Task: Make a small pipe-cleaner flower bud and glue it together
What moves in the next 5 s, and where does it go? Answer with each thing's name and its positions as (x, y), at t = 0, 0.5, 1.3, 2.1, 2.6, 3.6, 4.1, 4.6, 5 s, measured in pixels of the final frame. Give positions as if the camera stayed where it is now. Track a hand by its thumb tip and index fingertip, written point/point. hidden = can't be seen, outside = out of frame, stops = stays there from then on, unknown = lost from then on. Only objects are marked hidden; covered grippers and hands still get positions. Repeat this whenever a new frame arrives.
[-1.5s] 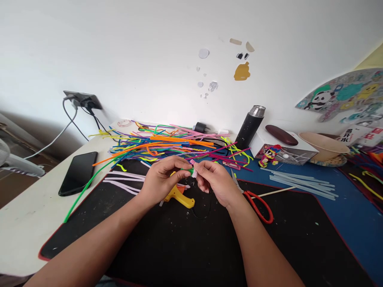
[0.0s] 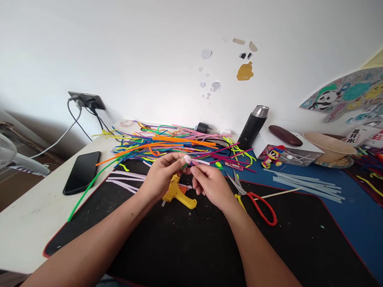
small pink and green pipe-cleaner flower bud: (187, 161) (188, 162) (189, 163) (193, 164) (192, 163) (192, 165) (190, 170) stops
left hand: (189, 159)/(188, 158) (190, 160)/(189, 161) (193, 165)/(190, 161) (192, 166)/(193, 164) (192, 166)/(189, 163) (192, 168)/(193, 162) (190, 167)/(194, 166) (190, 175)/(193, 171) (188, 174)/(193, 170)
right hand: (190, 165)/(189, 175) (196, 162)/(196, 171) (191, 168)/(189, 172) (192, 163)/(192, 169) (193, 165)/(192, 170) (191, 165)/(191, 168) (189, 170)/(186, 168) (188, 173)/(186, 173) (189, 172)/(186, 172)

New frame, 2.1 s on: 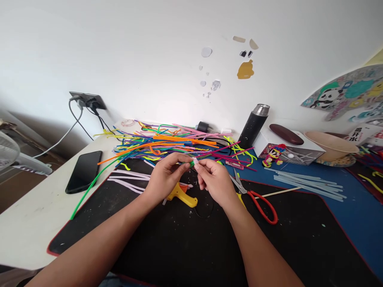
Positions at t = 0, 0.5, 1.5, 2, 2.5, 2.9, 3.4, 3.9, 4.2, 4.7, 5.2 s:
small pink and green pipe-cleaner flower bud: (193, 163) (192, 162) (192, 163) (190, 168) stops
left hand: (192, 164)/(193, 163) (192, 165)/(189, 162) (192, 166)/(193, 161) (190, 165)/(194, 165) (191, 173)/(193, 169) (189, 173)/(193, 169) (190, 166)/(188, 160) stops
right hand: (193, 161)/(192, 168) (193, 164)/(193, 168) (191, 164)/(191, 166) (190, 168)/(187, 167) (188, 171)/(186, 172) (189, 171)/(186, 171) (191, 170)/(186, 166) (193, 167)/(191, 170) (193, 166)/(193, 172) (196, 164)/(194, 166) (198, 162)/(195, 166)

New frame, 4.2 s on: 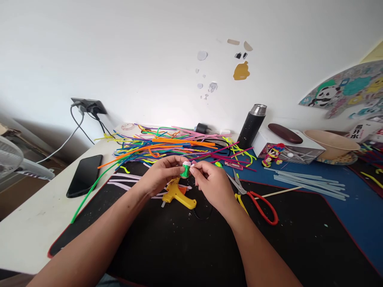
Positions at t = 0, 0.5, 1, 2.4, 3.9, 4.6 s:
left hand: (188, 169)/(187, 163) (188, 168)/(186, 160) (188, 170)/(187, 162) (191, 171)/(190, 164) (190, 173)/(197, 166) (193, 168)/(195, 166)

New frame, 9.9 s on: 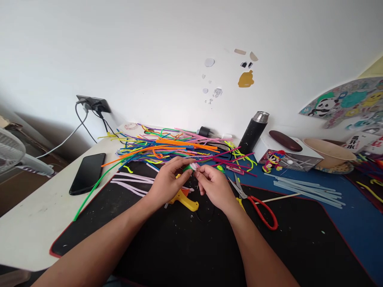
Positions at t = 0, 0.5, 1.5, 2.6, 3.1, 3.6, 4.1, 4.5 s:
left hand: (192, 169)/(197, 161) (189, 168)/(196, 160) (193, 168)/(197, 163) (195, 175)/(198, 167) (193, 171)/(198, 165) (190, 170)/(197, 164) (191, 170)/(195, 163) (190, 172)/(191, 170)
right hand: (194, 171)/(195, 178) (194, 174)/(194, 180) (192, 170)/(192, 171) (196, 173)/(193, 175) (197, 173)/(196, 180) (196, 173)/(194, 179) stops

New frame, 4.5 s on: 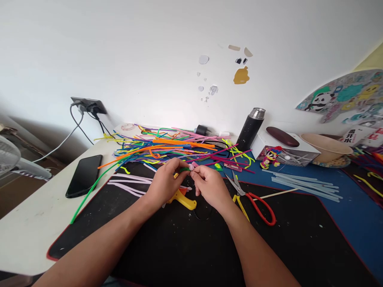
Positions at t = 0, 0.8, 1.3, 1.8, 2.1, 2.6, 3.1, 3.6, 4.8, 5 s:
left hand: (187, 170)/(188, 169) (189, 170)/(191, 162) (189, 176)/(195, 166) (187, 173)/(193, 164) (188, 175)/(194, 163) (189, 171)/(195, 164) (193, 171)/(191, 168) stops

